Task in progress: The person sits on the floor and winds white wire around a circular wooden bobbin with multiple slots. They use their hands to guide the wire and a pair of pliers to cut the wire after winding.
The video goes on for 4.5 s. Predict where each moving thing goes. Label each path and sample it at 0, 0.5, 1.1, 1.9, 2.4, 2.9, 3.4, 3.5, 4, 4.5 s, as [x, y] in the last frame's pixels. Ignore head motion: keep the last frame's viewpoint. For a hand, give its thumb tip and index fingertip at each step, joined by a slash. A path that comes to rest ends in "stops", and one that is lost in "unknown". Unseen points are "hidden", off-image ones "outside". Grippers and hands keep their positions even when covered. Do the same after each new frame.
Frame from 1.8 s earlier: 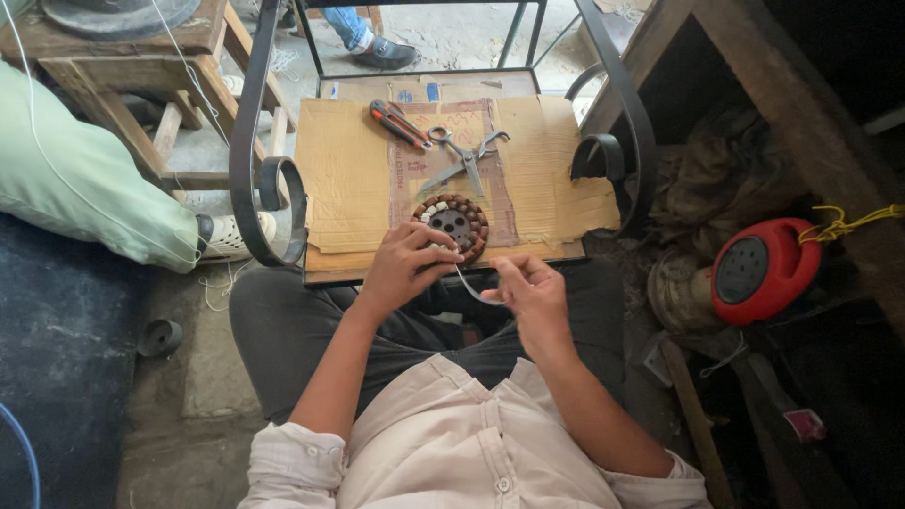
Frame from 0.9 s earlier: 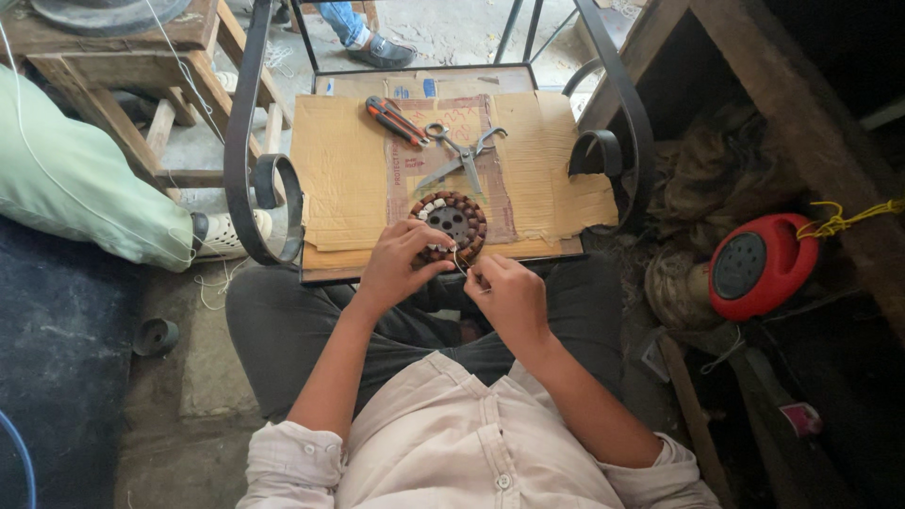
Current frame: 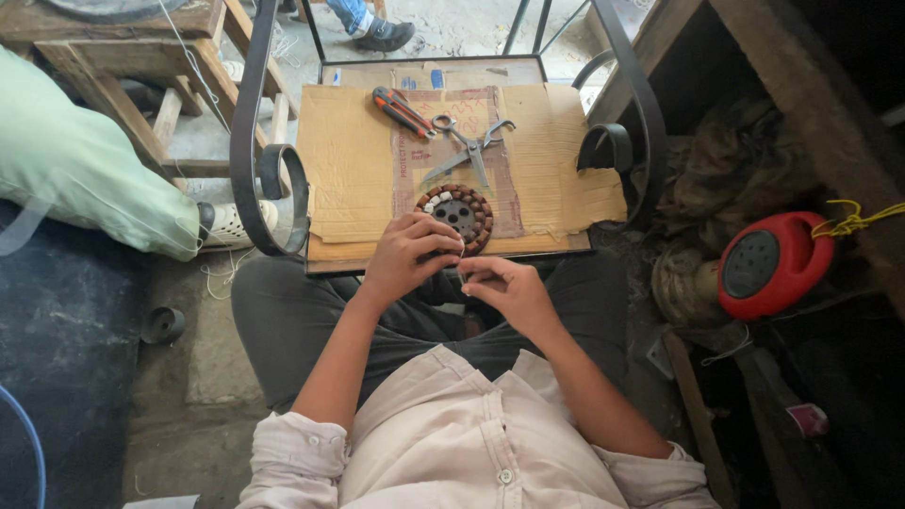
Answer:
white string: [461, 269] [461, 271] [462, 273] [463, 272] [466, 267] [465, 269] [481, 246] [489, 264] [476, 291] [478, 284]
right hand: [468, 289]/[463, 268] [466, 294]/[461, 257] [460, 298]/[460, 261] [463, 260]/[474, 244] [465, 228]/[468, 216] [455, 222]/[461, 217] [556, 210]/[545, 212] [561, 237]/[554, 247] [512, 295]/[506, 302] [519, 277]/[498, 261]

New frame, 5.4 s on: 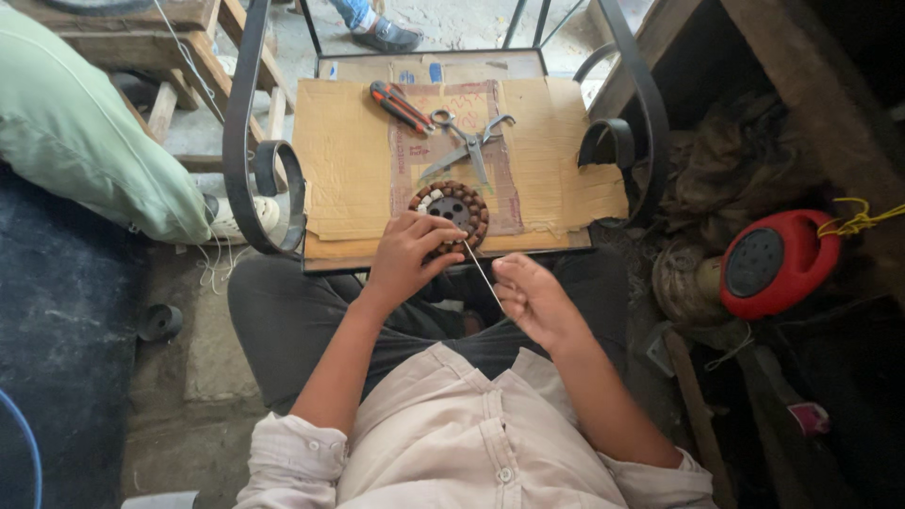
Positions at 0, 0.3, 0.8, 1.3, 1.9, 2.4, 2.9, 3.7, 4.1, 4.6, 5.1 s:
white string: [482, 274] [482, 270] [472, 251] [467, 246] [463, 240] [469, 248] [471, 254] [470, 243] [491, 261] [478, 273] [482, 275]
right hand: [501, 264]/[503, 267] [500, 248]/[503, 251] [481, 253]/[486, 253] [476, 251]/[481, 246] [466, 244]/[470, 228] [454, 221]/[456, 209] [452, 218]/[456, 213] [514, 177]/[510, 172] [563, 225]/[553, 230] [497, 278]/[494, 278] [522, 272]/[520, 282]

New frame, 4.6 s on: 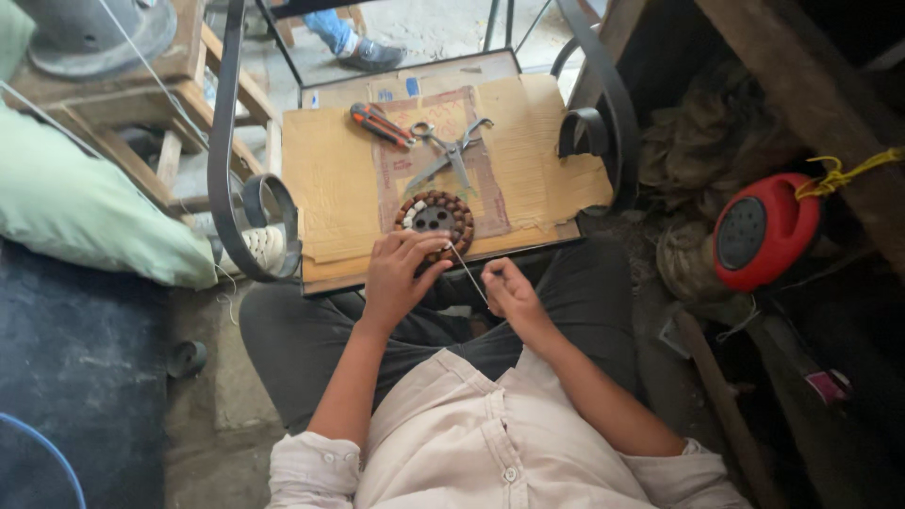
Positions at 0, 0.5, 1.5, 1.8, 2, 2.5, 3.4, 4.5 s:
white string: [470, 276] [472, 277] [464, 277] [465, 282] [459, 281] [449, 283] [449, 269] [439, 271]
left hand: [449, 266]/[441, 243] [449, 264]/[441, 250] [448, 263]/[447, 236] [446, 265]/[446, 241] [439, 267]/[441, 244] [433, 267]/[434, 254] [432, 264]/[428, 254] [432, 265]/[425, 250]
right hand: [489, 278]/[486, 279] [510, 269]/[510, 280] [490, 294]/[482, 287] [494, 292]/[485, 272] [494, 285]/[490, 282] [472, 273]/[460, 269] [454, 250]/[462, 249] [437, 272]/[441, 251]

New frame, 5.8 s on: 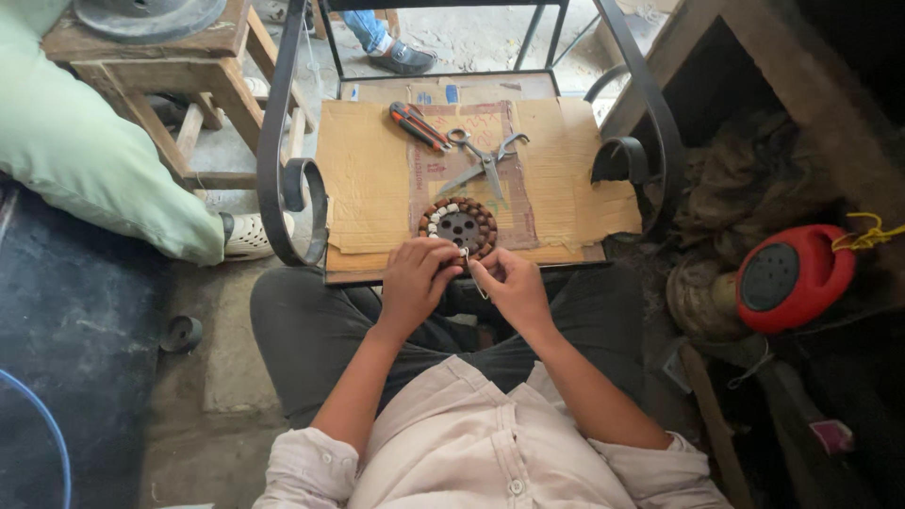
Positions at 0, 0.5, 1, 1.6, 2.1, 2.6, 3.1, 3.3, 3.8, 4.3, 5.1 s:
white string: [475, 280] [464, 260] [462, 266] [460, 228] [482, 230] [484, 278] [489, 285] [487, 278] [485, 271] stops
left hand: [460, 270]/[453, 252] [457, 241]/[452, 230] [453, 224]/[450, 219] [435, 157]/[429, 153] [463, 185]/[468, 179] [517, 354]/[529, 346] [489, 269]/[479, 259] [476, 263]/[467, 254] [469, 288]/[459, 268] [476, 298]/[468, 291] [462, 298]/[467, 293]
right hand: [472, 265]/[479, 273] [466, 261]/[475, 279] [466, 267]/[468, 281] [533, 274]/[488, 269] [514, 285]/[487, 280] [493, 323]/[488, 304] [502, 302]/[497, 295] [505, 297]/[503, 288] [506, 296]/[504, 289] [500, 300]/[499, 297] [498, 297]/[495, 291]

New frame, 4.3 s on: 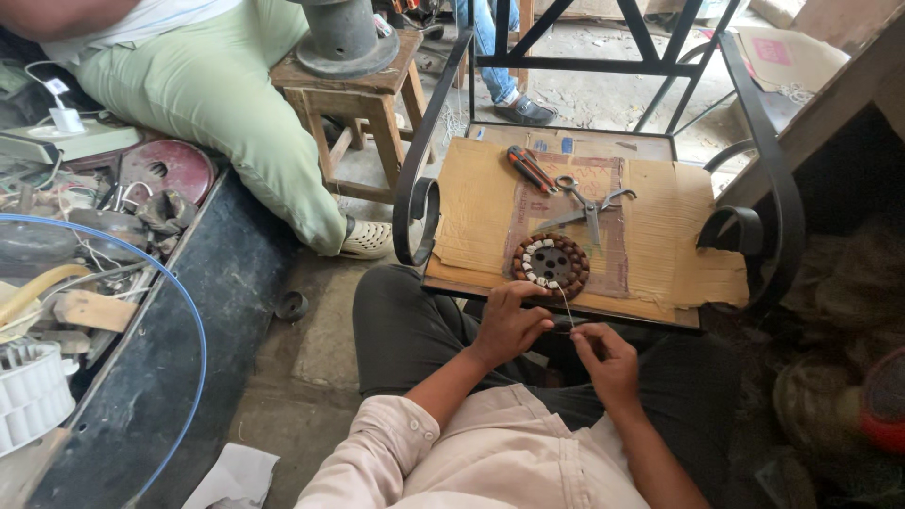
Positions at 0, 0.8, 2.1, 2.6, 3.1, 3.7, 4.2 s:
left hand: [554, 327]/[547, 319] [541, 324]/[545, 321] [547, 325]/[541, 320] [534, 313]/[525, 316] [541, 314]/[531, 315] stops

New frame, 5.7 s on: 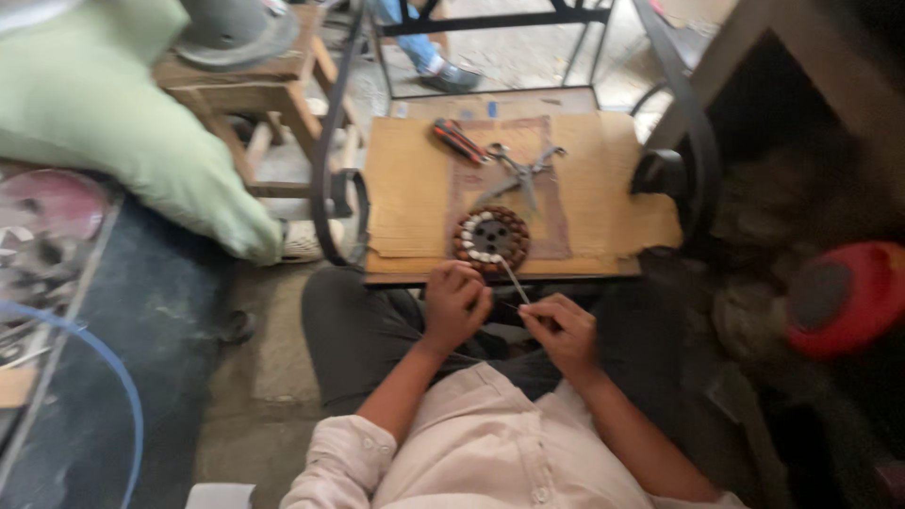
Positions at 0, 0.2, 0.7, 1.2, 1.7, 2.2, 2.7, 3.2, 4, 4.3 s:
white string: [515, 281] [514, 284] [510, 272] [514, 273] [514, 277] [505, 273] [513, 268] [512, 269] [505, 265] [501, 264]
left hand: [486, 291]/[479, 291] [485, 286]/[483, 283] [500, 277]/[499, 260] [501, 276]/[495, 262] [500, 276]/[500, 257] [497, 266]/[492, 258] stops
right hand: [523, 314]/[526, 308] [524, 317]/[527, 310] [526, 272]/[524, 271] [536, 275]/[537, 275] [540, 272]/[534, 271] [529, 278]/[524, 276] [533, 284]/[545, 287] [531, 280]/[540, 279] [520, 273]/[527, 271] [516, 271]/[522, 266]

